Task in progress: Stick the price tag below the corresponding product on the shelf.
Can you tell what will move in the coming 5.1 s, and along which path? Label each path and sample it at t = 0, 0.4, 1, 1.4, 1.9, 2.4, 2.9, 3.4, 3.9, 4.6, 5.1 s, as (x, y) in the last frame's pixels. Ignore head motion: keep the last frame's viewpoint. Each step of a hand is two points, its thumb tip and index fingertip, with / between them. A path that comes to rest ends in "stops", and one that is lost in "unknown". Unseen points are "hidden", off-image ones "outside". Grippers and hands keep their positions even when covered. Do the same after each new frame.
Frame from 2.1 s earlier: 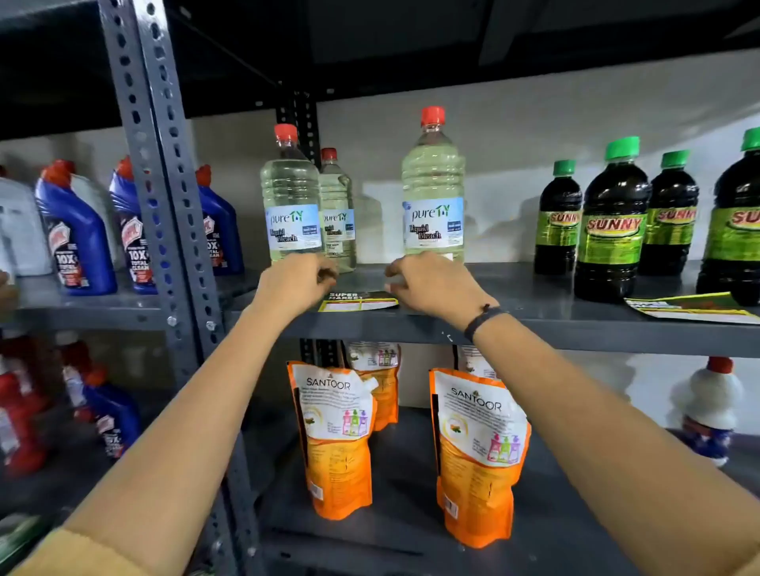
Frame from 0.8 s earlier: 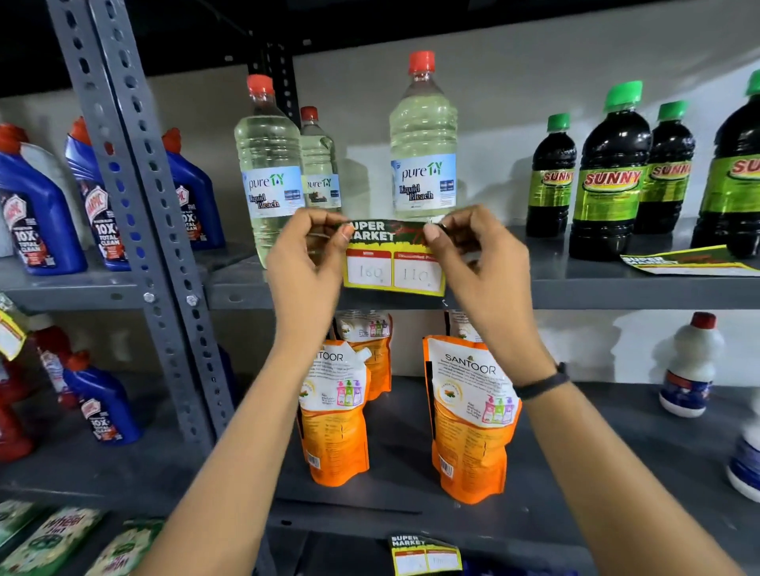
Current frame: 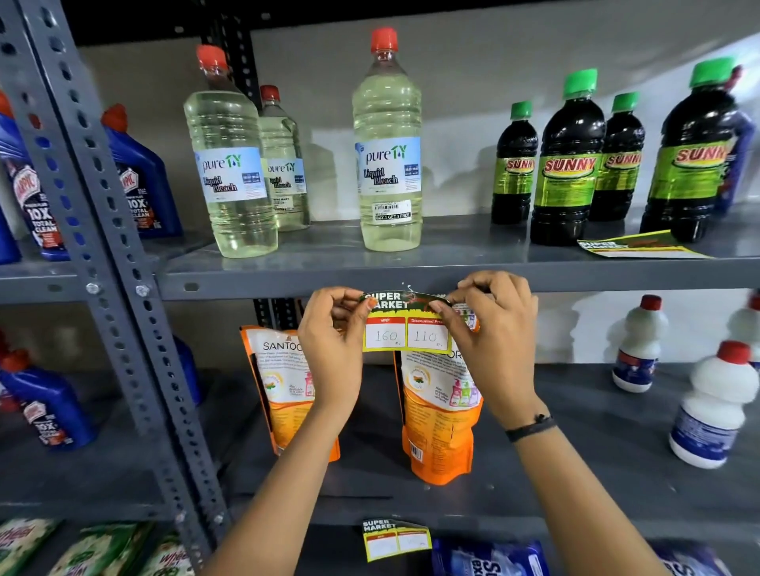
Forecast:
yellow supermarket price tag (160/110): (406, 323) (406, 315) (410, 297) (418, 298) (420, 298) (407, 300) stops
yellow supermarket price tag (150/75): (641, 246) (641, 246) (641, 246) (641, 246) (641, 246) (641, 246) (618, 250) (614, 248) (680, 224) (727, 316) (717, 314)
left hand: (367, 297)/(361, 295) (366, 290)/(358, 289) (379, 269)/(359, 263) (407, 263)/(398, 257) (409, 261)/(398, 258) (579, 212)/(568, 217) (592, 243)/(580, 237) (579, 248)/(582, 238) (639, 195)/(639, 187) (699, 288)/(704, 295) (711, 284)/(688, 291)
right hand: (437, 299)/(451, 296) (439, 291)/(451, 293) (439, 270)/(455, 270) (440, 269)/(458, 260) (458, 272)/(472, 255) (698, 207)/(702, 196) (654, 234)/(639, 214) (656, 235)/(656, 230) (734, 187)/(744, 191) outside (748, 287)/(756, 289)

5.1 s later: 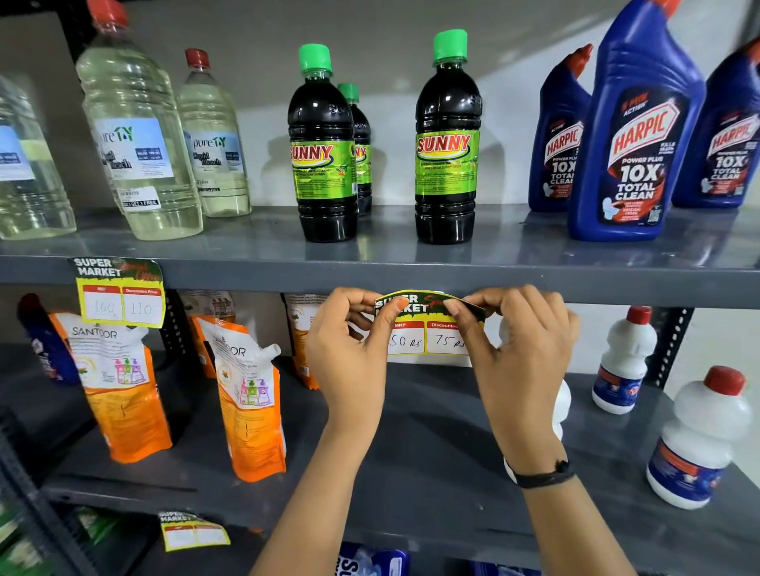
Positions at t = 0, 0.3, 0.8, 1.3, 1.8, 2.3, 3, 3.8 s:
yellow supermarket price tag (150/75): (425, 325) (426, 327) (430, 304) (434, 304) (437, 305) (413, 304) stops
left hand: (399, 292)/(381, 299) (398, 293)/(382, 299) (400, 268)/(381, 278) (431, 257)/(414, 255) (423, 260)/(411, 261) (477, 270)/(478, 266) outside outside
right hand: (452, 297)/(469, 300) (454, 293)/(464, 297) (460, 270)/(474, 280) (456, 266)/(478, 251) (459, 267)/(479, 252) (607, 262)/(603, 242) outside outside

